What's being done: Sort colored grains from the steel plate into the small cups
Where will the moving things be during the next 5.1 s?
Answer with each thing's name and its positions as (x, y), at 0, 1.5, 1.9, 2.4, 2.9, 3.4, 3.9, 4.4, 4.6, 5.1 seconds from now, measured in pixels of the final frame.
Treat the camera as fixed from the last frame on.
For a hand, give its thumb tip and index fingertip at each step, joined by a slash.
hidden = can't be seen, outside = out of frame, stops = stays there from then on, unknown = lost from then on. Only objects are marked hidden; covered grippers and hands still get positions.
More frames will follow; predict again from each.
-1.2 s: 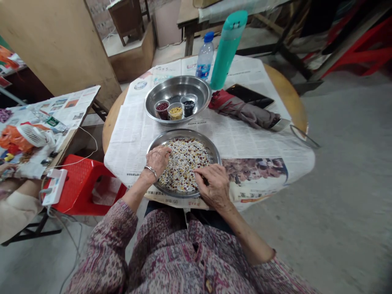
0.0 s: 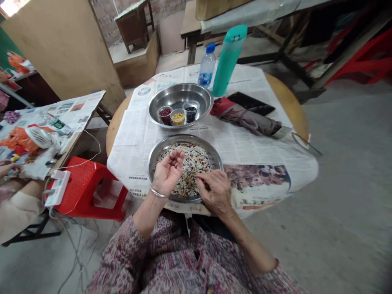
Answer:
small handful of red beans: (173, 163) (177, 170) (160, 122) hidden hidden hidden hidden hidden hidden hidden
left hand: (169, 154)/(173, 152) (176, 164)/(179, 160) (156, 114)/(162, 110) (160, 85)/(169, 91) (154, 88)/(170, 92) (163, 120)/(166, 119) (154, 161)/(157, 154) (150, 162)/(156, 156) stops
right hand: (199, 179)/(195, 178) (199, 179)/(195, 179) (199, 178)/(195, 178) (198, 177)/(195, 177) (199, 178)/(195, 177) (199, 178)/(195, 178) (195, 180)/(193, 180) (161, 172)/(160, 169) (183, 158)/(182, 158) (176, 174)/(175, 174)

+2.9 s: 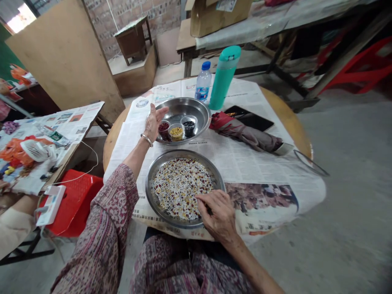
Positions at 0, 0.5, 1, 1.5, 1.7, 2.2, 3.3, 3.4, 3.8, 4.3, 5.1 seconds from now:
left hand: (151, 105)/(168, 109) (161, 138)/(164, 138) (152, 179)/(155, 171) (149, 179)/(154, 174) (149, 179)/(154, 175) stops
right hand: (200, 200)/(195, 200) (200, 200)/(196, 200) (197, 202)/(194, 202) (160, 190)/(159, 187) (182, 176)/(182, 175) (176, 193)/(174, 193) (168, 185)/(170, 185) (171, 196)/(172, 198) (180, 216)/(176, 216) (175, 183)/(173, 176) (197, 206)/(196, 211)

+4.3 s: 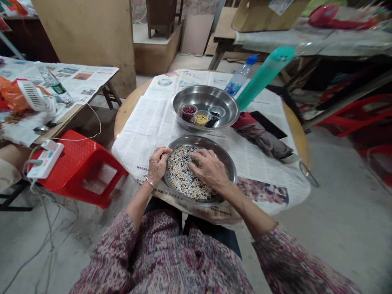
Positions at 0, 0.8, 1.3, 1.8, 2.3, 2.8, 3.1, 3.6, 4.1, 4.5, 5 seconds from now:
right hand: (190, 163)/(189, 157) (208, 187)/(207, 191) (192, 170)/(188, 172) (185, 186)/(181, 189) (189, 170)/(184, 169) (202, 190)/(197, 193) (194, 171)/(189, 171) (188, 164)/(183, 163) (187, 176)/(184, 178) (205, 160)/(201, 156) (172, 160)/(176, 149)

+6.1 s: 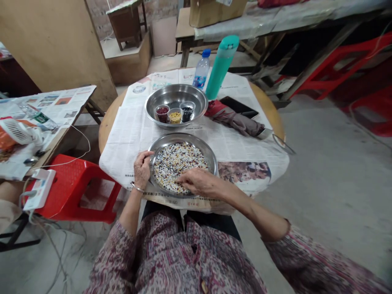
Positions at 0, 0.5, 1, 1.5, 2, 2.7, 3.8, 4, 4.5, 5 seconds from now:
left hand: (149, 157)/(154, 155) (149, 157)/(154, 154) (149, 157)/(154, 155) (149, 157)/(152, 154) (189, 177)/(197, 169) (191, 174)/(195, 175) (185, 161)/(187, 162) (183, 160)/(185, 158) (180, 168)/(179, 165) (174, 152)/(175, 150)
right hand: (185, 184)/(178, 187) (173, 166)/(171, 164) (175, 167)/(172, 167) (198, 167)/(194, 166) (205, 171)/(196, 168) (205, 172)/(197, 167) (203, 172)/(195, 170) stops

